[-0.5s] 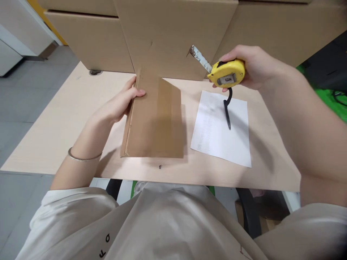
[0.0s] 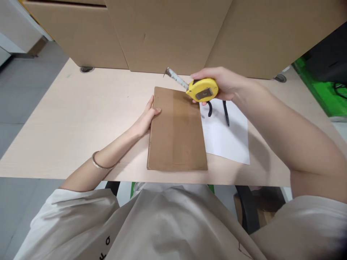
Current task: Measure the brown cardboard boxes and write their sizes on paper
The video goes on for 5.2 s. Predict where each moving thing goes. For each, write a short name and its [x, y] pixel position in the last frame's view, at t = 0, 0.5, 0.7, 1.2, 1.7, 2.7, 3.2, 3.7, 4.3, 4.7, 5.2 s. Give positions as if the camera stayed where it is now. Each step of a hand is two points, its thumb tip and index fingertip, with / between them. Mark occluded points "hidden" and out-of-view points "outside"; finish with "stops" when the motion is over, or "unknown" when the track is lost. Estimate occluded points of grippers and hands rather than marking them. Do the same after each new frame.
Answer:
small brown cardboard box: [163, 126] [174, 133] [174, 133] [174, 133] [174, 133] [174, 133] [175, 131] [173, 126] [170, 121] stops
yellow tape measure: [203, 90] [191, 96] [185, 93] [183, 91] [195, 89] [213, 95] [212, 96] [230, 120] [228, 122] [192, 95] [194, 94]
right hand: [188, 80]/[191, 86] [167, 92]/[177, 95] [162, 93]/[173, 94] [165, 92]/[172, 93] [179, 87]/[185, 92] [199, 91]/[201, 101] [203, 89]/[201, 101] [217, 107]/[213, 119] [203, 116]/[215, 124] [170, 96]/[180, 99] [169, 94]/[180, 99]

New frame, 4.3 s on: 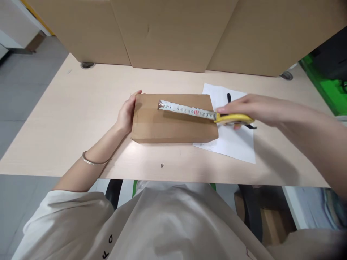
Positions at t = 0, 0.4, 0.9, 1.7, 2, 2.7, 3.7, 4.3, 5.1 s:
yellow tape measure: [234, 120] [196, 92] [198, 91] [228, 95] [227, 97] hidden [183, 88] stops
black pen: [229, 99] [229, 99] [229, 99] [229, 99] [229, 99] [229, 99] [229, 99] [229, 103] [250, 105]
left hand: [138, 95]/[141, 92] [135, 92]/[143, 94] [139, 96]/[143, 97] [139, 97]/[142, 97] [139, 96]/[142, 97] [140, 105]/[141, 96] [180, 141]/[198, 134] [198, 183]/[206, 157] [198, 183]/[204, 156]
right hand: [208, 113]/[222, 122] [174, 93]/[184, 96] [173, 91]/[184, 96] [214, 91]/[214, 101] [210, 95]/[214, 102] unknown

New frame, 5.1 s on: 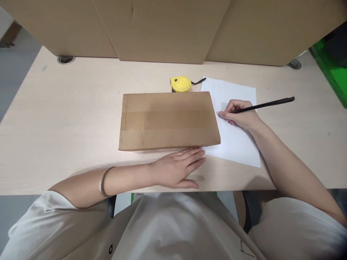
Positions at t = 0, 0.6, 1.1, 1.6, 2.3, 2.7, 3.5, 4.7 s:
small brown cardboard box: [169, 121] [169, 121] [169, 121] [169, 121] [169, 121] [169, 121] [169, 121] [176, 109]
yellow tape measure: [181, 84] [181, 84] [181, 84] [181, 84] [181, 84] [181, 84] [190, 63] [201, 62]
black pen: [260, 106] [259, 104] [259, 107] [256, 110] [222, 115] [205, 117] stops
left hand: [198, 191]/[203, 159] [198, 189]/[203, 159] [197, 189]/[203, 160] [198, 189]/[203, 160] [197, 188]/[203, 159] [197, 187]/[204, 159] [196, 199]/[206, 173] [183, 158]/[207, 179]

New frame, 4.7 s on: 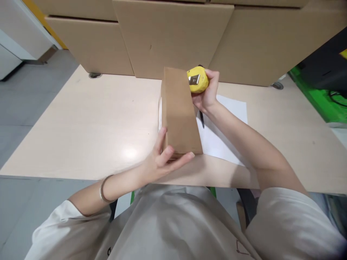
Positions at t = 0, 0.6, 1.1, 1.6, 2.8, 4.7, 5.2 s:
small brown cardboard box: [179, 112] [178, 135] stops
yellow tape measure: [198, 80] [207, 64] [190, 60] [207, 64] [202, 72] hidden [184, 94]
left hand: [184, 155]/[201, 161] [176, 174]/[179, 144] [175, 51]/[167, 66] [159, 67]/[153, 77] unknown
right hand: [208, 57]/[195, 78] [209, 61]/[195, 61] [177, 60]/[175, 65] [191, 59]/[195, 72] [187, 66]/[189, 76] unknown

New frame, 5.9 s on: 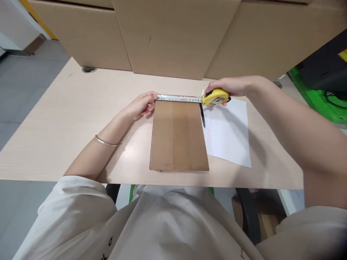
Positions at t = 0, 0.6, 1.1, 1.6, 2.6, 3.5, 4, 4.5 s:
small brown cardboard box: [178, 135] [178, 135] [178, 133] [168, 116] [173, 130] stops
yellow tape measure: [215, 97] [214, 99] [211, 94] [236, 103] [199, 107] [229, 107] [227, 112] [206, 106]
left hand: [159, 99]/[160, 99] [160, 95]/[160, 98] [159, 177]/[149, 147] [122, 114]/[127, 100] [132, 96]/[142, 103] [140, 106]/[141, 104] [140, 103]/[141, 104] [127, 95]/[121, 87]
right hand: [203, 93]/[205, 102] [198, 95]/[201, 104] [203, 88]/[199, 97] [226, 89]/[221, 99] [175, 103]/[190, 112] [212, 102]/[216, 113] [208, 105]/[218, 103] [195, 114]/[198, 105]

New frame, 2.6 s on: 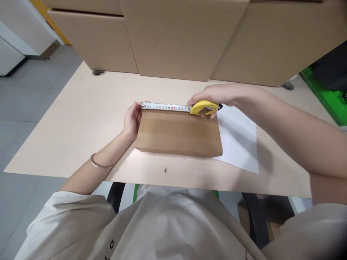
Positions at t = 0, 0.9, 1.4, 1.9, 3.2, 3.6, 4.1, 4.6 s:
yellow tape measure: [204, 108] [236, 108] [233, 114] [212, 107] [190, 117] stops
black pen: [208, 116] [208, 116] [208, 116] hidden [210, 100] [264, 106] [254, 122] [254, 122]
left hand: [138, 97]/[148, 104] [146, 107]/[147, 105] [146, 104]/[146, 105] [134, 97]/[128, 89] [223, 195]/[233, 172] [227, 193]/[232, 166] [224, 191]/[233, 167] [224, 192]/[233, 167]
right hand: [180, 105]/[195, 113] [218, 104]/[222, 114] [214, 106]/[224, 105] [201, 116]/[203, 107] [210, 109]/[218, 111] [231, 109]/[241, 110] [217, 126]/[228, 124] [220, 128]/[228, 126]

